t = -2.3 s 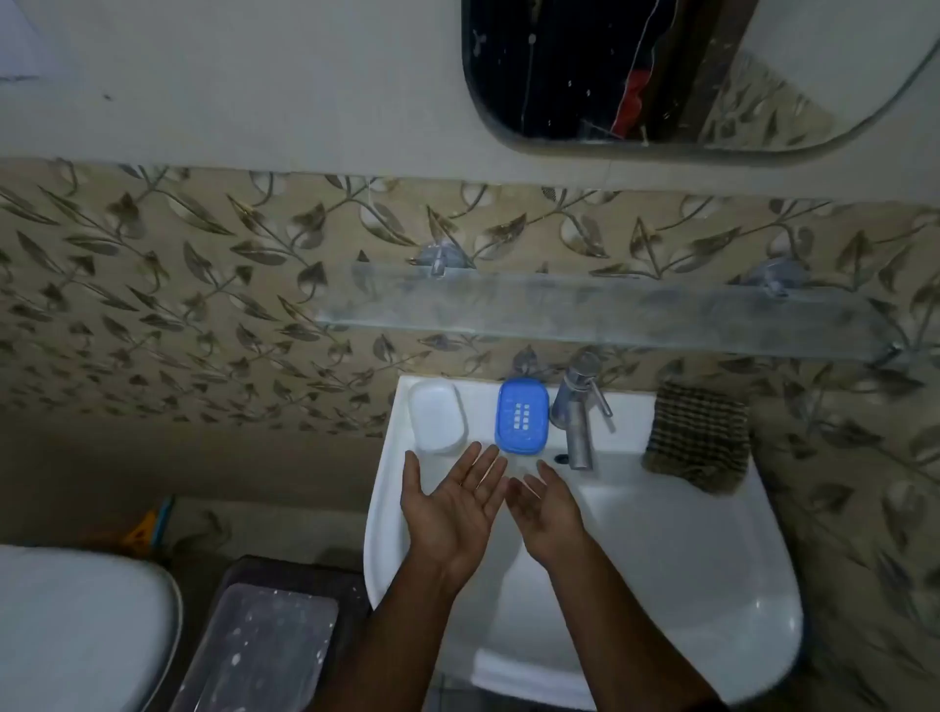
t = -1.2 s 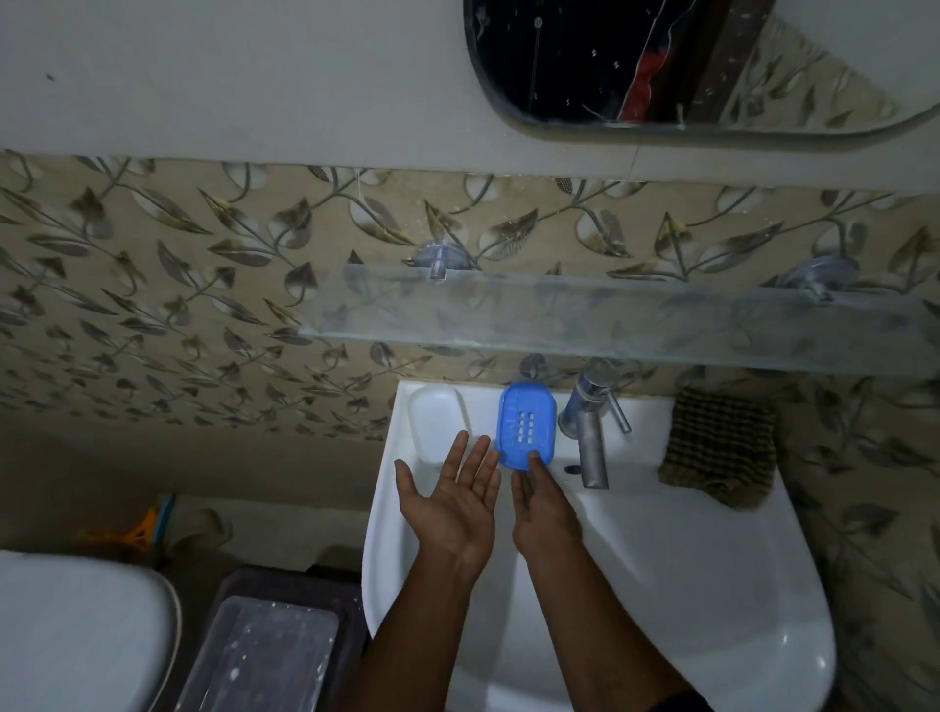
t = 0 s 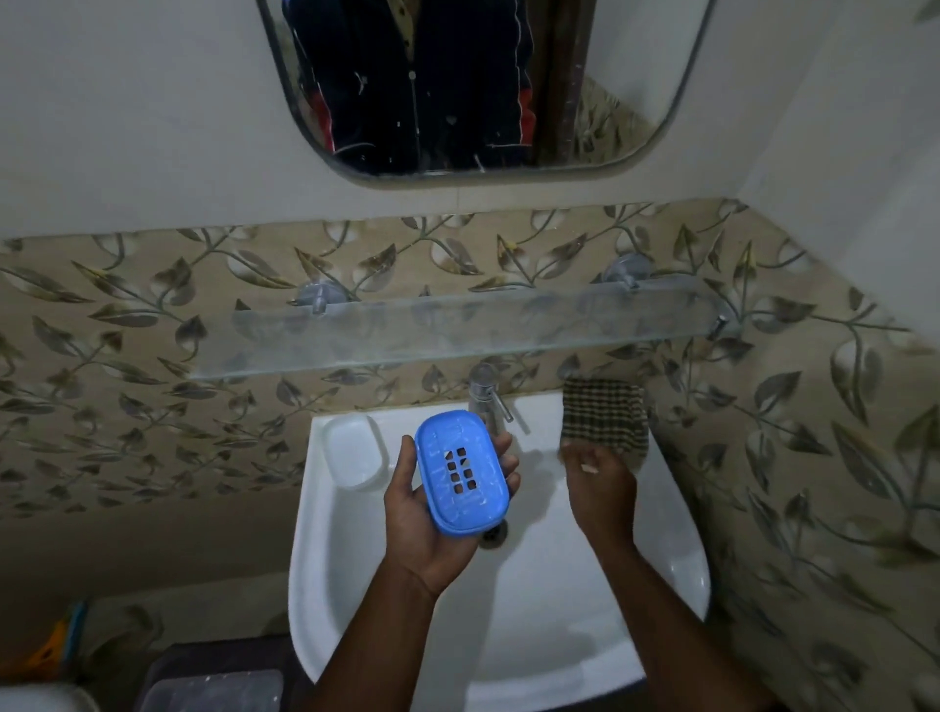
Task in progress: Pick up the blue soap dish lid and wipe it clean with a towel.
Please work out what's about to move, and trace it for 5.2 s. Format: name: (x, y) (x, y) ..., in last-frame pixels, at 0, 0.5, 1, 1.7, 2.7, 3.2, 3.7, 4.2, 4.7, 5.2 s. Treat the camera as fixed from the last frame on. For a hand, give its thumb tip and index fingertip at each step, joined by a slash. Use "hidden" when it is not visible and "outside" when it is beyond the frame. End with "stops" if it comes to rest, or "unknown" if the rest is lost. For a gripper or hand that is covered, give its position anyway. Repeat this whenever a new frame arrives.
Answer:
blue slotted soap dish lid: (461, 471) (542, 453) (560, 439) (544, 448) (322, 607) (297, 633) (391, 482) (405, 414) (407, 347) (426, 284)
brown checkered towel: (604, 420) (604, 420) (604, 420) (608, 421) (359, 498) (379, 436) (445, 391) (429, 317) (428, 320) (457, 248)
left hand: (421, 440)/(486, 440) (503, 425)/(561, 431) (522, 413)/(575, 419) (505, 422)/(556, 426) (312, 455)/(407, 449) (295, 452)/(398, 428) (367, 326)/(455, 277) (350, 244)/(441, 197) (367, 225)/(469, 192) (365, 148)/(454, 99)

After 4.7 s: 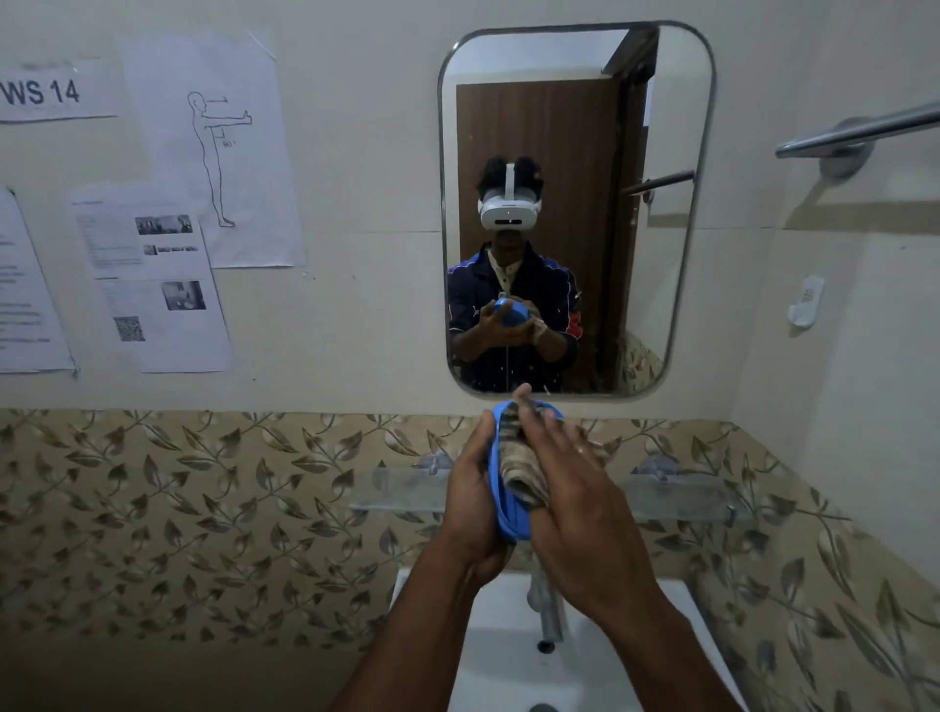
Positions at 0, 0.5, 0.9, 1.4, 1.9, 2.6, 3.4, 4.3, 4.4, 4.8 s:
blue slotted soap dish lid: (508, 473) (519, 445) (506, 415) (500, 415) (517, 433) (514, 433) (525, 448) (533, 414) (538, 413) (531, 468)
brown checkered towel: (520, 458) (533, 432) (530, 488) (528, 488) (532, 447) (542, 437) (538, 443) (513, 485) (516, 485) (560, 431)
left hand: (498, 420)/(538, 410) (502, 395)/(534, 377) (478, 385)/(515, 371) (462, 379)/(495, 356) (499, 398)/(525, 370) (488, 393)/(514, 364) (508, 405)/(543, 388) (465, 389)/(538, 387) (471, 398)/(546, 398) (510, 411)/(555, 416)
right hand: (536, 488)/(519, 397) (561, 463)/(545, 401) (533, 489)/(496, 432) (529, 482)/(491, 444) (549, 460)/(545, 374) (543, 435)/(532, 374) (554, 458)/(530, 380) (541, 511)/(493, 436) (538, 491)/(497, 428) (563, 439)/(526, 382)

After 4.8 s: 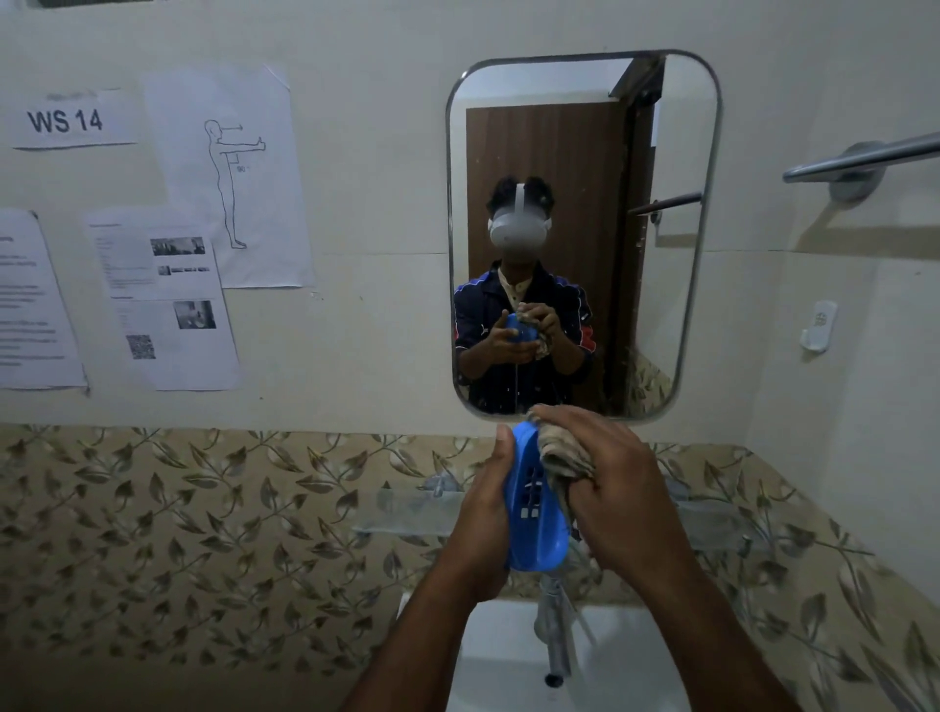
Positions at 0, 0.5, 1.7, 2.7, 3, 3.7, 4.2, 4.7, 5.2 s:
blue slotted soap dish lid: (535, 496) (523, 488) (495, 478) (495, 470) (500, 461) (511, 470) (508, 460) (501, 459) (522, 440)
brown checkered towel: (564, 458) (584, 485) (571, 553) (558, 519) (520, 562) (577, 531) (596, 530) (574, 550) (561, 503)
left hand: (513, 437)/(559, 442) (491, 436)/(540, 445) (481, 426)/(503, 410) (448, 432)/(508, 424) (452, 421)/(528, 432) (459, 429)/(524, 441) (454, 417)/(508, 424) (445, 414)/(509, 424) (531, 453)/(532, 443)
right hand: (567, 468)/(530, 408) (593, 475)/(552, 430) (575, 510)/(558, 522) (567, 517)/(564, 442) (536, 572)/(512, 484) (590, 568)/(570, 467) (603, 540)/(579, 473) (577, 555)/(555, 491) (556, 508)/(541, 447)

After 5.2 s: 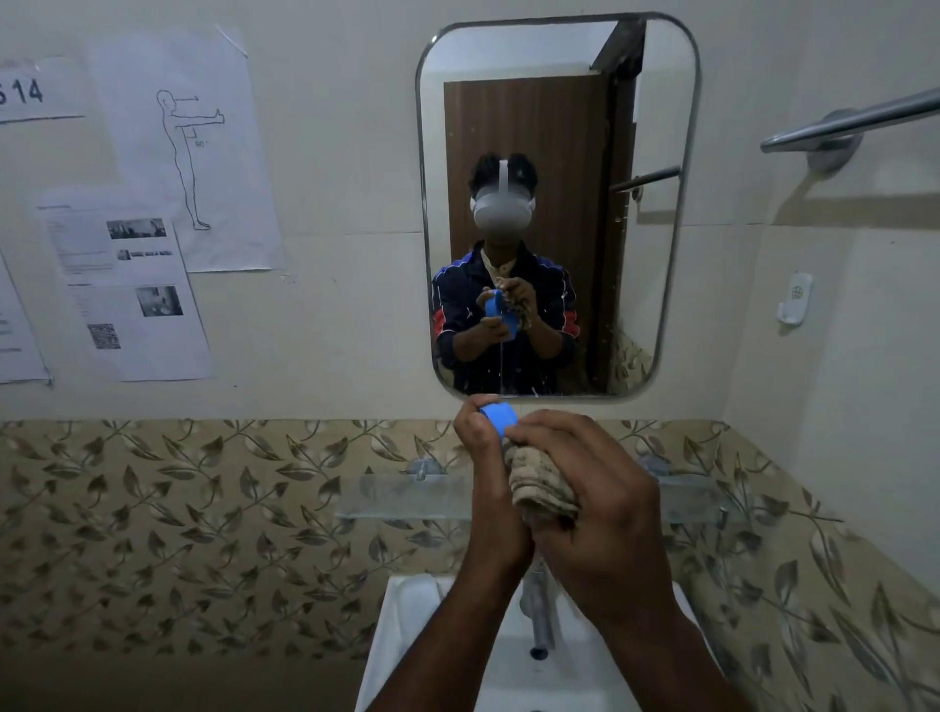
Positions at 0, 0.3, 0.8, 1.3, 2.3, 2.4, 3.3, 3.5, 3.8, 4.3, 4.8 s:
blue slotted soap dish lid: (501, 421) (479, 436) (489, 438) (497, 427) (504, 457) (504, 460) (521, 430) (508, 473) (509, 477) (493, 479) (506, 437)
brown checkered towel: (538, 483) (534, 570) (533, 570) (528, 562) (579, 526) (536, 510) (522, 518) (533, 483) (538, 484) (517, 494) (501, 528)
left hand: (509, 434)/(512, 424) (459, 402)/(484, 401) (472, 413)/(501, 408) (485, 418)/(487, 389) (435, 397)/(516, 402) (454, 395)/(536, 408) (475, 413)/(552, 430) (480, 415)/(551, 424) (471, 423)/(563, 434) (472, 416)/(545, 426) (465, 417)/(540, 437)
right hand: (533, 489)/(517, 427) (532, 555)/(505, 486) (539, 570)/(505, 484) (516, 556)/(509, 463) (574, 509)/(584, 456) (539, 513)/(534, 441) (527, 524)/(488, 450) (553, 523)/(534, 418) (547, 513)/(535, 424) (530, 508)/(517, 415) (510, 518)/(477, 459)

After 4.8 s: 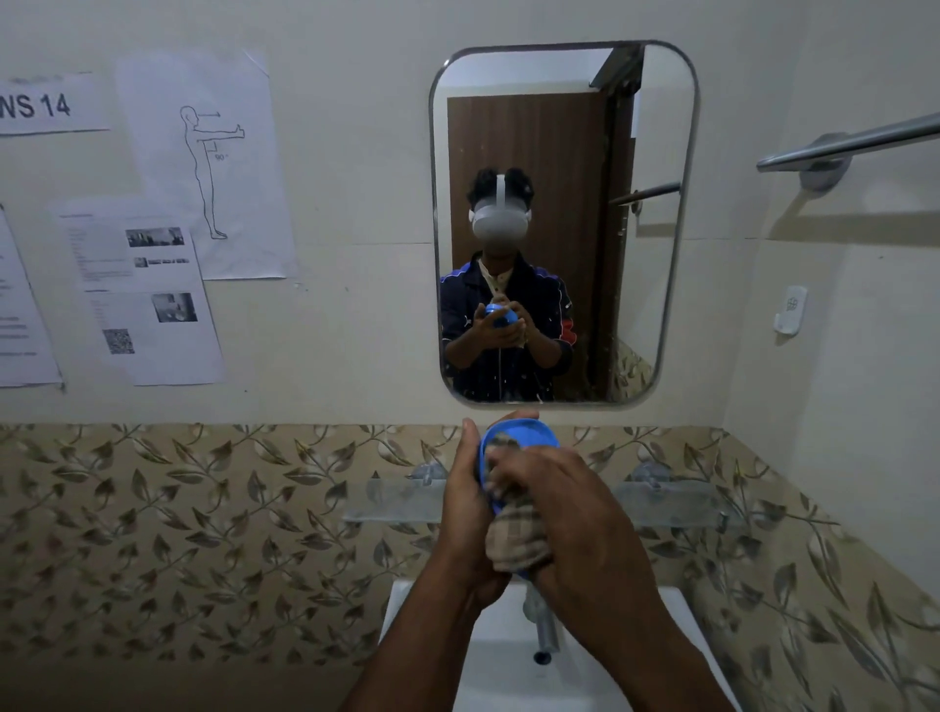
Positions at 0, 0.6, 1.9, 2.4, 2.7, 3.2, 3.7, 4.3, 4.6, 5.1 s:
blue slotted soap dish lid: (517, 440) (511, 443) (492, 430) (501, 424) (499, 431) (494, 425) (494, 448) stops
brown checkered towel: (515, 526) (519, 516) (529, 551) (520, 541) (552, 521) (523, 556) (561, 530) (565, 544) (555, 490) (551, 522)
left hand: (478, 421)/(550, 440) (478, 417)/(546, 429) (448, 372)/(504, 359) (456, 369)/(514, 364) (445, 372)/(503, 357) (446, 371)/(502, 354) (442, 389)/(502, 368) (445, 397)/(499, 370) (443, 390)/(502, 372) (439, 388)/(518, 386)
right hand: (524, 516)/(493, 460) (532, 553)/(500, 472) (533, 556)/(503, 494) (512, 541)/(488, 479) (576, 551)/(530, 472) (527, 551)/(497, 482) (566, 529)/(519, 471) (532, 507)/(544, 484) (533, 486)/(538, 445) (517, 505)/(534, 473)

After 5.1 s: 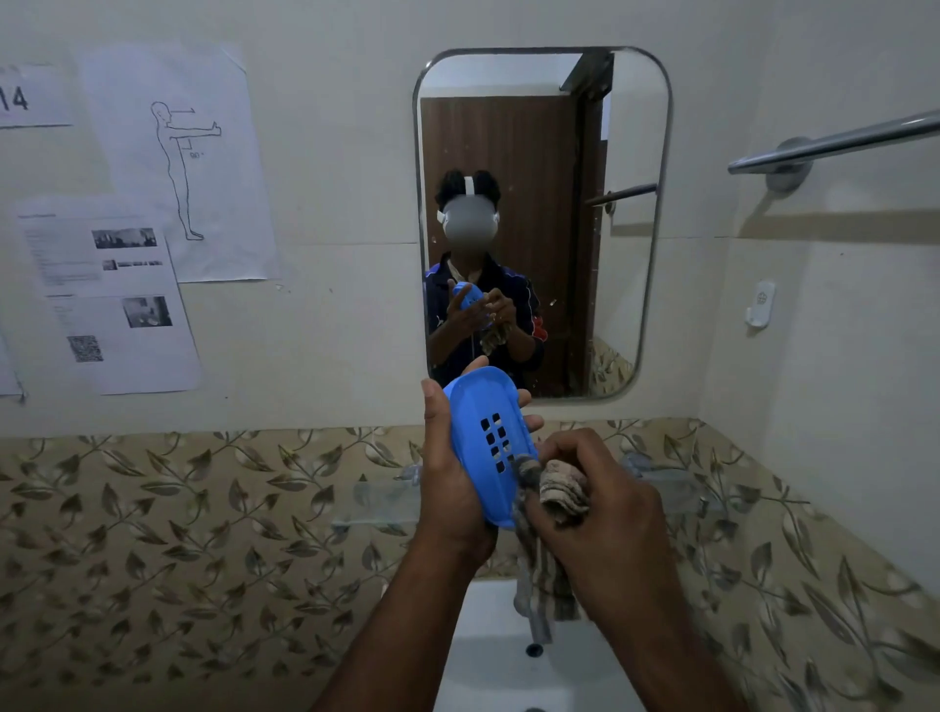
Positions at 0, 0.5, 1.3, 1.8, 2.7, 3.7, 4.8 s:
blue slotted soap dish lid: (493, 443) (493, 444) (517, 465) (494, 444) (524, 479) (520, 488) (494, 465)
brown checkered towel: (555, 511) (556, 486) (569, 446) (524, 553) (570, 457) (548, 468) (598, 528)
left hand: (440, 384)/(515, 380) (442, 382)/(512, 378) (468, 407)/(534, 409) (438, 398)/(520, 408) (475, 410)/(557, 420) (488, 409)/(554, 436) (424, 410)/(516, 420)
right hand: (521, 496)/(538, 464) (526, 468)/(545, 445) (542, 442)/(557, 418) (499, 541)/(486, 508) (556, 430)/(548, 389) (533, 466)/(520, 402) (586, 518)/(595, 463)

